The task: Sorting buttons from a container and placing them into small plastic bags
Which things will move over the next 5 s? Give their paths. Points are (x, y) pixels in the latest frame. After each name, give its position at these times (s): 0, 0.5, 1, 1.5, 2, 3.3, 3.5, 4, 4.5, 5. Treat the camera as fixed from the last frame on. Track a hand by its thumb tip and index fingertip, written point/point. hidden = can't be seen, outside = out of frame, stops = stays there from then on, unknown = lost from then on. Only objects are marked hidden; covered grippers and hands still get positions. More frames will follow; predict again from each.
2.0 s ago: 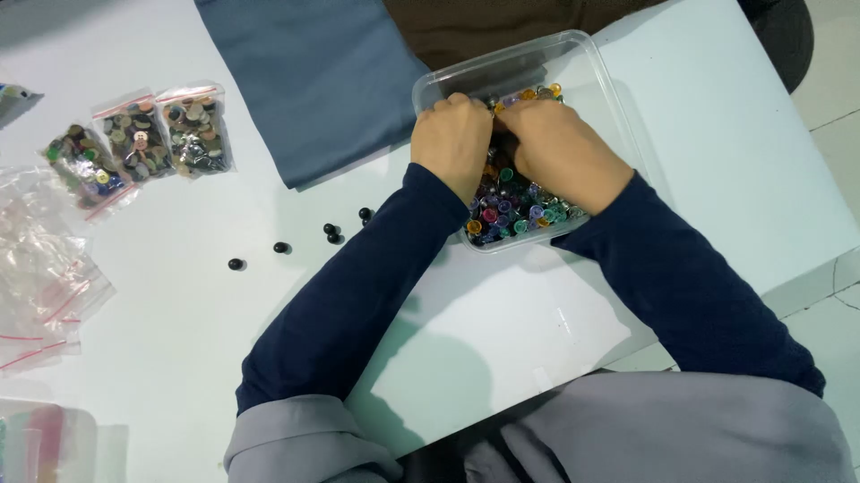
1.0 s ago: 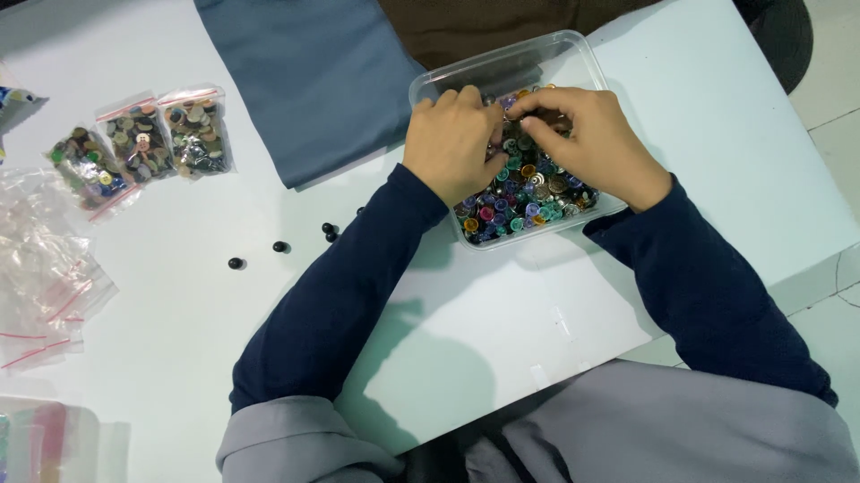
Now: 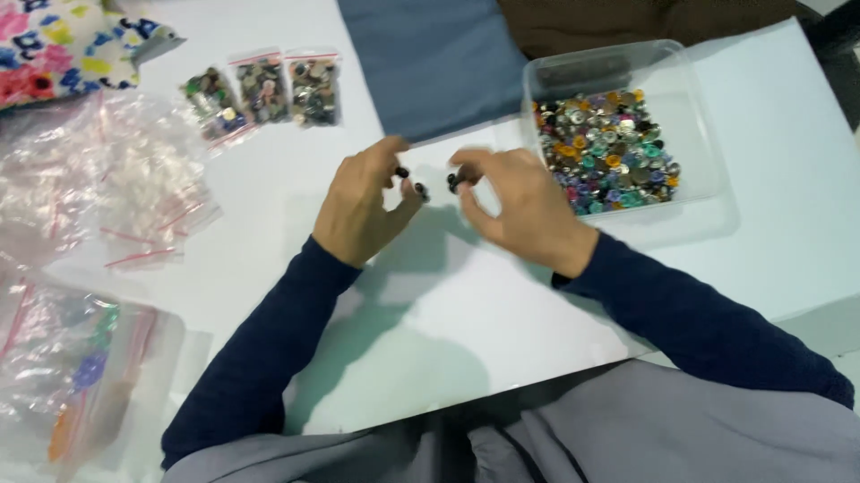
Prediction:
round black button: (402, 172) (343, 215) (356, 213) (356, 216) (355, 216) (357, 203) stops
round black button: (464, 173) (380, 207) (382, 205) (386, 204) (386, 203) (398, 189) stops
left hand: (403, 178)/(407, 146) (337, 220)/(341, 209) (349, 226)/(361, 207) (354, 226)/(362, 207) (359, 222)/(361, 203) (595, 177)/(578, 118) (579, 178)/(567, 131) (583, 117)/(591, 102) (593, 115)/(604, 93) (599, 113)/(608, 91)
right hand: (461, 187)/(448, 166) (383, 209)/(370, 198) (388, 204)/(374, 196) (391, 206)/(378, 196) (389, 207)/(379, 194) (634, 108)/(609, 84) (630, 146)/(611, 101) (622, 123)/(599, 108) (641, 97)/(606, 89) (633, 121)/(612, 88)

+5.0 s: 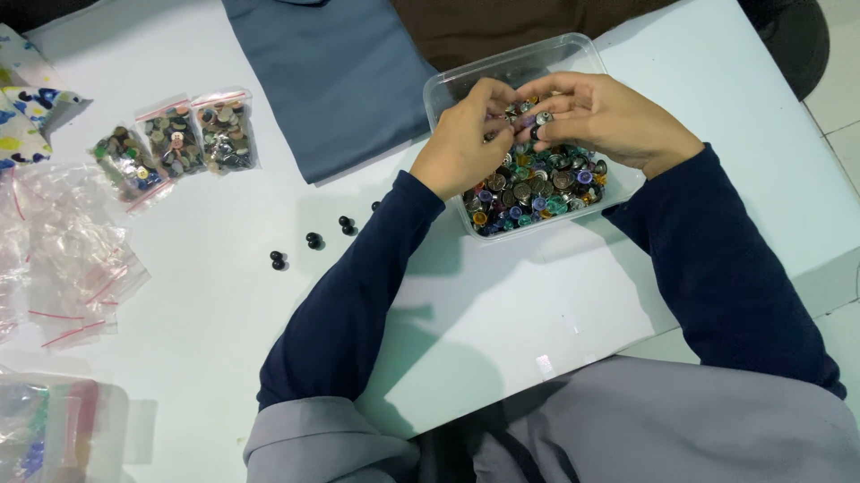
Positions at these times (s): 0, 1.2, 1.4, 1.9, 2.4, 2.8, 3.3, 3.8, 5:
round black button: hidden (519, 121) (519, 119) (500, 100) (270, 221) (223, 280) (217, 289) (208, 297) (208, 297)
round black button: hidden hidden hidden (540, 122) (390, 203) (260, 250) (240, 270) hidden hidden
left hand: (508, 127)/(515, 102) (513, 131)/(513, 119) (522, 127)/(514, 119) (497, 101)/(514, 94) (289, 222)/(276, 203) (244, 282)/(242, 266) (247, 285)/(227, 272) (139, 279)/(140, 280) (184, 281)/(189, 280)
right hand: (535, 136)/(512, 102) (566, 126)/(537, 94) (581, 144)/(562, 141) (546, 116)/(531, 104) (398, 216)/(385, 187) (269, 258)/(256, 250) (248, 278)/(241, 263) (192, 275)/(184, 260) (166, 285)/(143, 255)

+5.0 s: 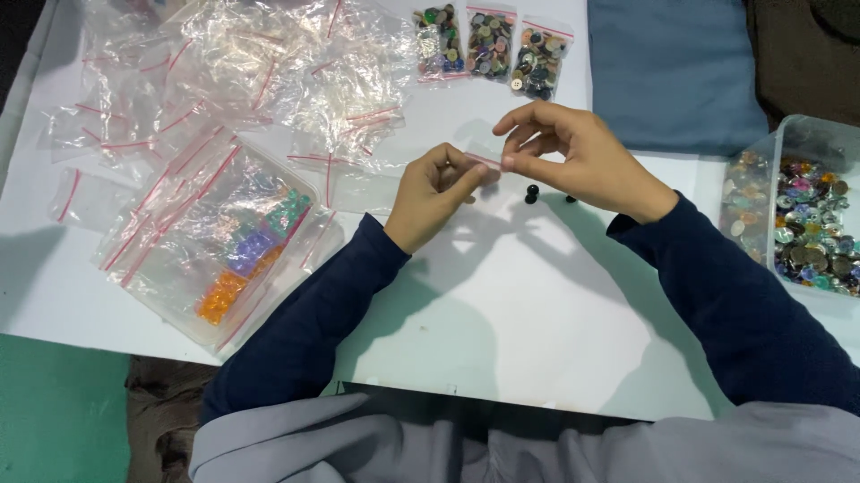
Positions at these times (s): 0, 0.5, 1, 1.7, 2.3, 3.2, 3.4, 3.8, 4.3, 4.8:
small clear zip bag with red seal: (473, 174) (474, 176) (457, 164) (476, 186) (461, 185) (518, 198) (499, 168) (501, 174) (525, 193) (503, 183)
round black button: (531, 199) (531, 199) (531, 199) (531, 199) (531, 199) (531, 199) (563, 193) (567, 182) hidden hidden
round black button: hidden hidden (494, 184) (520, 124) hidden hidden hidden hidden hidden hidden
left hand: (490, 169)/(480, 170) (494, 182)/(470, 162) (438, 131)/(471, 129) (464, 153)/(500, 145) (432, 139)/(482, 137) (511, 150)/(554, 162) (470, 113)/(519, 117) (483, 124)/(531, 130) (527, 165)/(550, 153) (484, 128)/(532, 136)
right hand: (504, 166)/(496, 130) (510, 182)/(506, 175) (525, 130)/(517, 118) (521, 135)/(515, 108) (529, 205)/(512, 190) (573, 163)/(557, 151) (565, 196)/(555, 175) (566, 189)/(562, 180) (566, 164)/(561, 147) (599, 210)/(588, 203)

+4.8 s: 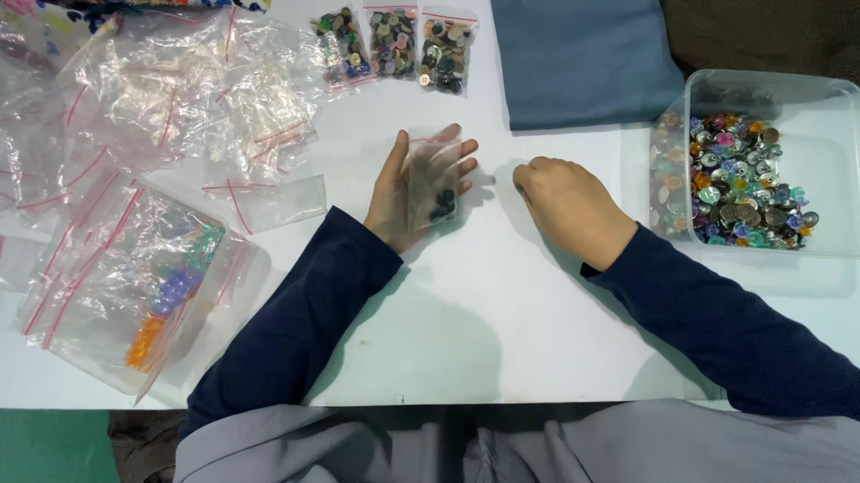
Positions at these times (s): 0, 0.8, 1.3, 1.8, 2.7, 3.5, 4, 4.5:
small clear zip bag with red seal: (434, 182) (470, 209) (461, 197) (473, 215) (494, 145) (495, 160) (491, 169) (503, 161)
left hand: (400, 130)/(457, 129) (459, 175)/(498, 167) (434, 158)/(483, 148) (465, 173)/(503, 169) (493, 206)/(487, 180) (489, 204)/(482, 200) (484, 212)/(487, 200) (483, 209)/(484, 198)
right hand: (537, 195)/(526, 189) (500, 160)/(485, 145) (559, 193)/(549, 183) (485, 183)/(476, 175) (488, 197)/(488, 183) (496, 200)/(490, 192) (495, 206)/(489, 191) (498, 199)/(493, 186)

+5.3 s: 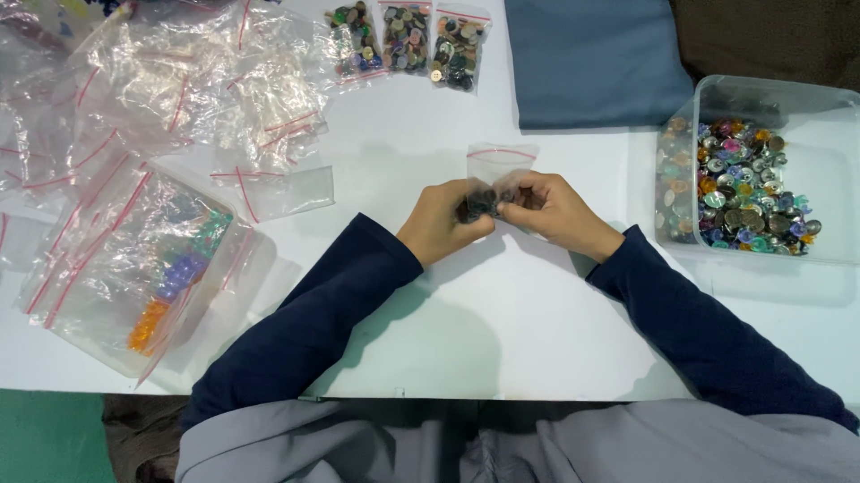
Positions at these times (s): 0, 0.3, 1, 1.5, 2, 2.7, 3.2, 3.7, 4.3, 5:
small clear zip bag with red seal: (496, 180) (499, 184) (513, 182) (518, 165) (519, 164) (521, 176) (520, 175) (525, 185) (526, 183) (513, 179)
left hand: (493, 216)/(481, 210) (491, 213)/(480, 203) (490, 214)/(491, 195) (493, 204)/(488, 186) (492, 200)/(492, 190) (493, 200)/(493, 190) (496, 212)/(490, 194) (494, 213)/(491, 199) (501, 207)/(498, 188) (495, 214)/(492, 189)
right hand: (497, 213)/(495, 204) (492, 215)/(489, 195) (500, 203)/(496, 192) (500, 195)/(497, 187) (505, 195)/(504, 187) (503, 201)/(500, 185) (501, 201)/(500, 194) (507, 204)/(499, 195) (504, 193)/(505, 181) (506, 188)/(497, 177)

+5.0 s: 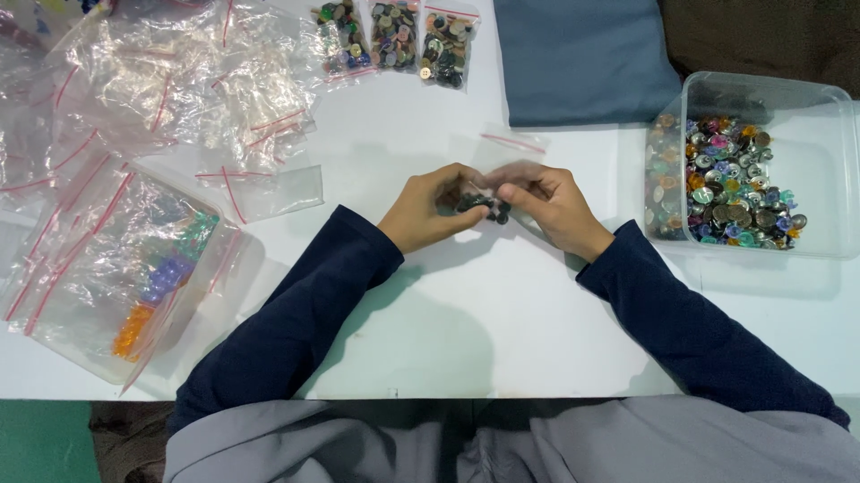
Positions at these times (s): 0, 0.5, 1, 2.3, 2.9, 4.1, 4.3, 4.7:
small clear zip bag with red seal: (503, 174) (485, 169) (475, 182) (486, 183) (483, 157) (480, 213) stops
left hand: (486, 210)/(482, 185) (483, 198)/(471, 180) (490, 211)/(476, 198) (489, 205)/(479, 194) (487, 196)/(478, 169) (473, 183)/(481, 180) (473, 181)/(485, 187) (469, 177)/(485, 190)
right hand: (495, 184)/(487, 173) (502, 185)/(501, 173) (492, 195)/(489, 184) (500, 185)/(496, 174) (500, 181)/(501, 177) (491, 209)/(494, 200) (503, 179)/(497, 197) (502, 173)/(491, 192)

